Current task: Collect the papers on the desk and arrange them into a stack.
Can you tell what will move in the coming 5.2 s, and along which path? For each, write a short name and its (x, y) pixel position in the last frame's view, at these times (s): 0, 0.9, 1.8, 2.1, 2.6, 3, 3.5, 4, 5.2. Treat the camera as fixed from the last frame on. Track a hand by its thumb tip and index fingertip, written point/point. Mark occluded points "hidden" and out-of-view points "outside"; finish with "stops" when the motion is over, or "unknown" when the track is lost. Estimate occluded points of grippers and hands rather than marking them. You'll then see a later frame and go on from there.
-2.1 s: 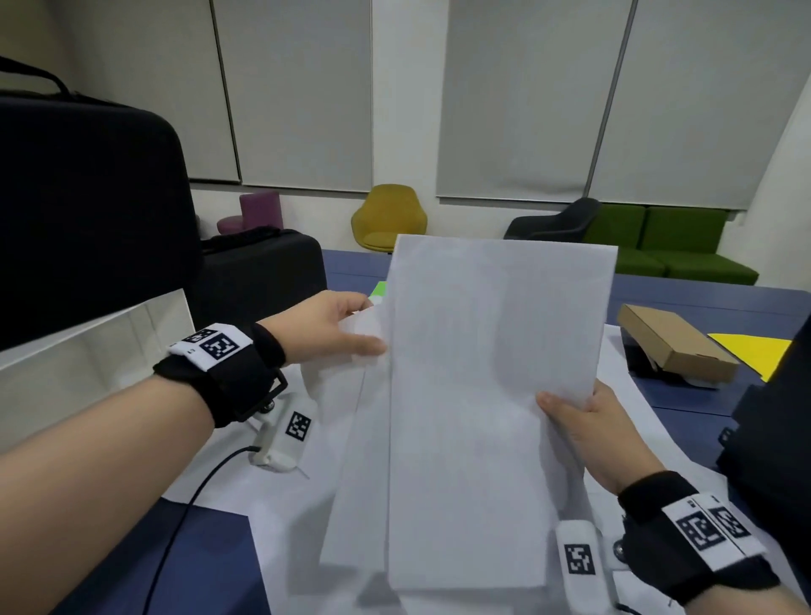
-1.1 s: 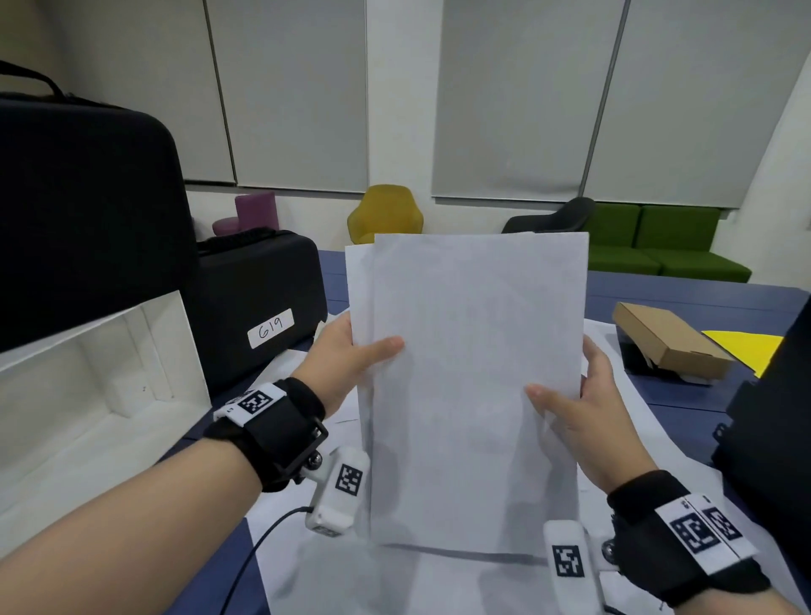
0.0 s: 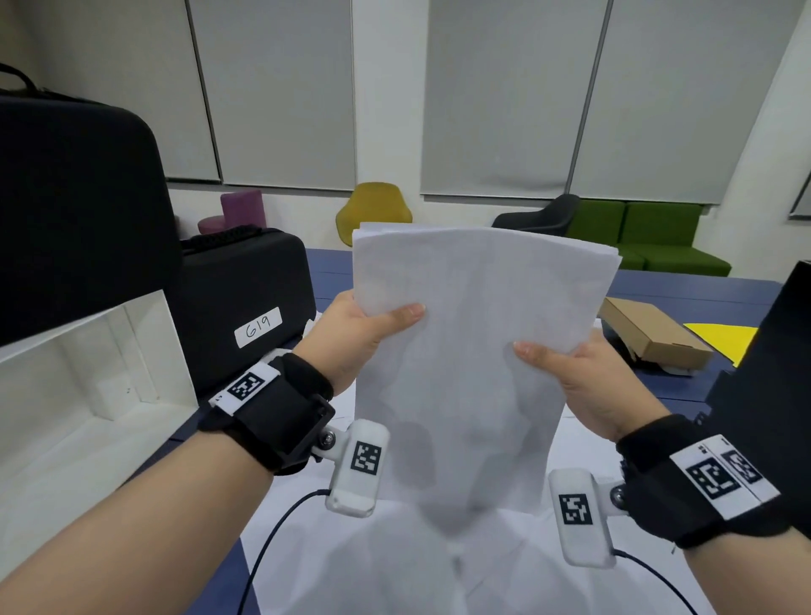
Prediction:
stack of white paper: (469, 370) (474, 362) (467, 364) (468, 367) (473, 363) (518, 341) (596, 350) (590, 373) (623, 342)
loose white paper sheets: hidden hidden hidden hidden hidden (367, 425) (374, 450) (361, 464) (321, 438)
left hand: (421, 309)/(424, 288) (407, 251)/(399, 217) (414, 342)/(423, 332) (422, 360)/(424, 342) (425, 384)/(426, 364) (387, 457)/(357, 411) (362, 472)/(333, 424) (341, 475)/(318, 436) (257, 419)/(251, 425)
right hand: (519, 339)/(506, 315) (567, 273)/(583, 224) (509, 372)/(502, 356) (505, 386)/(497, 369) (512, 393)/(504, 377) (561, 370)/(553, 357) (627, 379)/(619, 363) (618, 396)/(611, 379) (648, 381)/(644, 361)

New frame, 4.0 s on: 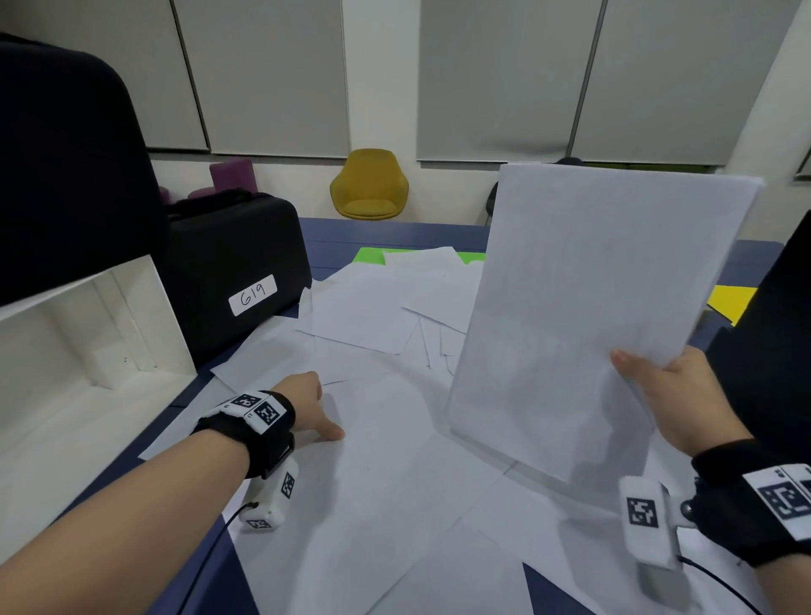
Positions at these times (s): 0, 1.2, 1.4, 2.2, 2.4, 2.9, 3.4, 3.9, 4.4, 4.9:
stack of white paper: (589, 330) (623, 297) (587, 305) (586, 316) (569, 305) (548, 288) (527, 300) (489, 338) (482, 345) (474, 363)
loose white paper sheets: (361, 425) (321, 401) (327, 393) (296, 358) (268, 301) (318, 241) (334, 267) (369, 277) (373, 286) (359, 322)
left hand: (341, 435)/(317, 399) (255, 384)/(250, 390) (271, 373)/(262, 381) (259, 309)/(238, 329) (248, 277)/(242, 291) (219, 248)/(232, 211) (259, 248)/(267, 213) (358, 282)/(366, 250) (373, 308)/(384, 284) (367, 320)/(382, 293)
right hand: (617, 352)/(610, 335) (647, 335)/(644, 316) (614, 337)/(609, 325) (609, 336)/(603, 330) (610, 329)/(589, 313) (579, 327)/(562, 302) (566, 328)/(554, 301) (552, 338)/(542, 308) (545, 348)/(532, 326) (537, 357)/(518, 342)

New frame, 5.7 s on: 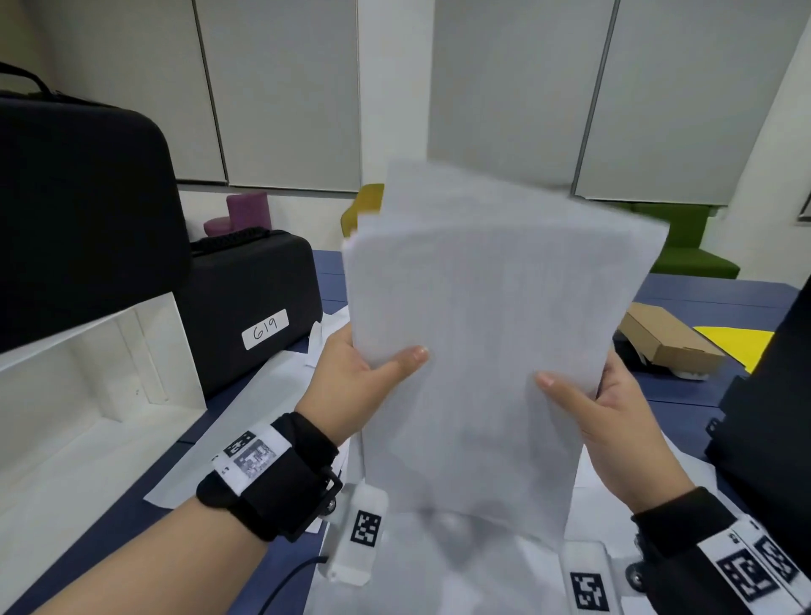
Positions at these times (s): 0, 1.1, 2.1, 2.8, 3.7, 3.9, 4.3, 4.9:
stack of white paper: (482, 374) (481, 397) (483, 392) (483, 393) (476, 350) (465, 375) (468, 379) (473, 385)
left hand: (422, 351)/(414, 322) (418, 339)/(414, 308) (391, 237)/(394, 242) (417, 261)/(416, 230) (423, 307)/(430, 295) (418, 332)/(414, 313) (421, 336)/(409, 303) (391, 236)/(396, 236)
right hand: (542, 375)/(549, 339) (548, 388)/(542, 348) (546, 388)/(537, 353) (548, 387)/(539, 352) (528, 344)/(526, 322) (527, 368)/(519, 332) (533, 354)/(537, 314) (557, 320)/(597, 261)

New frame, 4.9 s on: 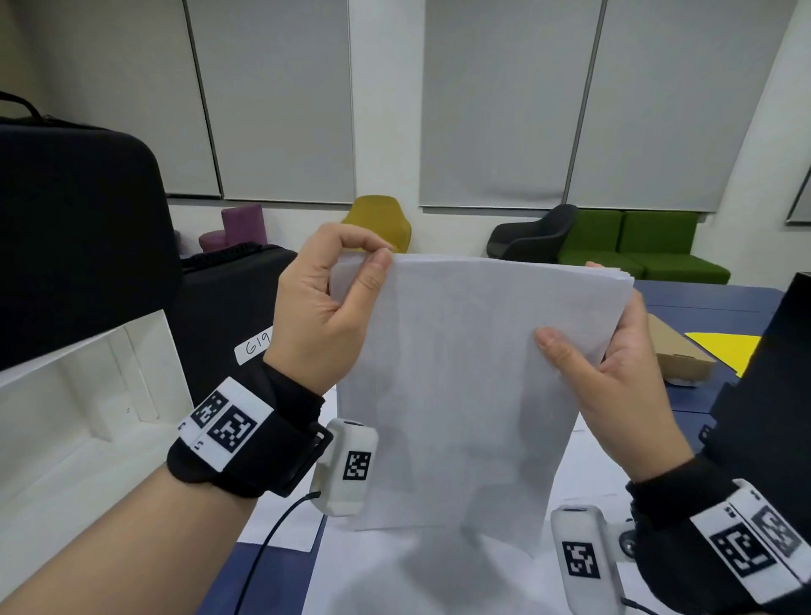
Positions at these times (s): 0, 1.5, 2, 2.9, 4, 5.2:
stack of white paper: (461, 399) (456, 397) (459, 382) (396, 424) (372, 459) (370, 468)
loose white paper sheets: hidden hidden hidden (530, 389) (514, 455) (507, 439)
left hand: (377, 253)/(383, 253) (404, 384)/(409, 357) (404, 392)/(409, 366) (339, 428)/(348, 419) (328, 466)/(320, 464) (330, 470)/(325, 469)
right hand: (543, 333)/(581, 274) (509, 398)/(495, 373) (507, 397)/(496, 379) (530, 429)/(530, 431) (580, 499)/(586, 469) (511, 426)/(521, 433)

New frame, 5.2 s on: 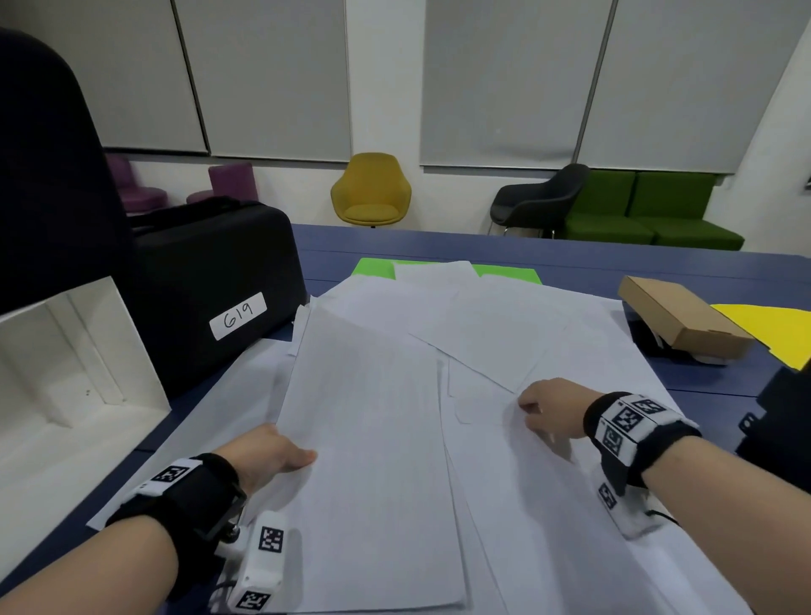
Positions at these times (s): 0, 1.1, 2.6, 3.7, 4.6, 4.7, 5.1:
stack of white paper: (365, 457) (366, 462) (360, 459) (355, 457) (357, 442) (363, 423) (363, 371)
loose white paper sheets: (520, 425) (495, 401) (547, 448) (565, 471) (671, 336) (668, 300) (514, 373)
left hand: (319, 460)/(314, 457) (317, 459)/(320, 453) (310, 460)/(294, 452) (312, 459)/(298, 455) (306, 431)/(299, 423) (306, 418)/(310, 407) (351, 388)/(369, 375)
right hand: (524, 411)/(536, 419) (496, 376)/(499, 378) (693, 487)/(683, 495) (650, 462)/(645, 450) (810, 378)/(796, 335) (767, 395)/(752, 345) (611, 449)/(599, 399)

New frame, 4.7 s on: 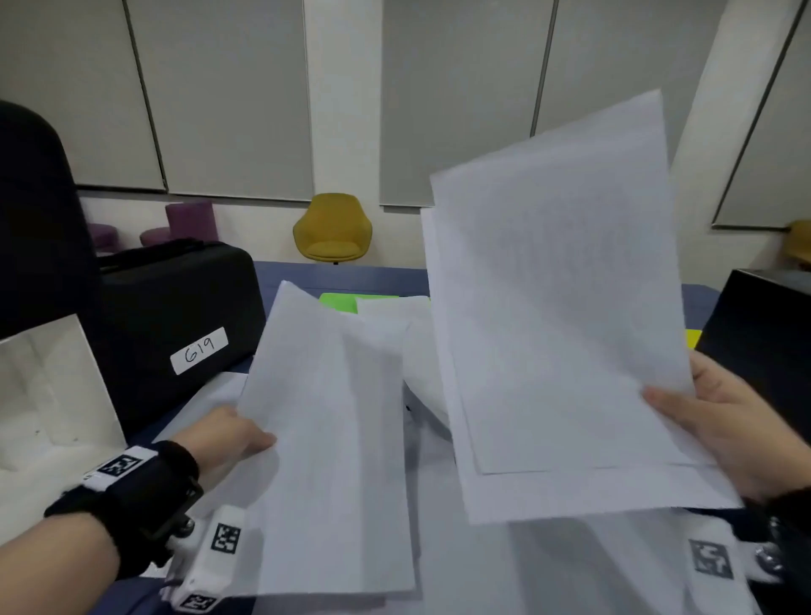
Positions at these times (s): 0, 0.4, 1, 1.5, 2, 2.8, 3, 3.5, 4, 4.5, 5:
stack of white paper: (323, 446) (321, 395) (400, 369) (418, 276) (411, 392) (412, 384) (413, 391) (422, 383) (425, 383) (392, 414) (355, 479)
loose white paper sheets: (568, 323) (452, 389) (409, 356) (433, 256) hidden hidden hidden hidden hidden hidden hidden
left hand: (268, 445)/(272, 434) (311, 411)/(328, 399) (346, 346)/(357, 350) (359, 322)/(360, 300) (360, 320)/(370, 300) (363, 341)/(372, 314) (358, 365)/(370, 332) (368, 380)/(383, 359) (379, 416)/(380, 396) (337, 421)/(346, 415) (316, 485)/(311, 478)
right hand: (640, 395)/(625, 356) (525, 445)/(523, 408) (452, 406)/(440, 371) (466, 351)/(463, 312) (469, 346)/(459, 312) (468, 347)/(454, 336) (466, 373)/(452, 346) (472, 393)/(463, 371) (470, 431)/(463, 402) (550, 437)/(553, 432) (581, 505)/(632, 480)

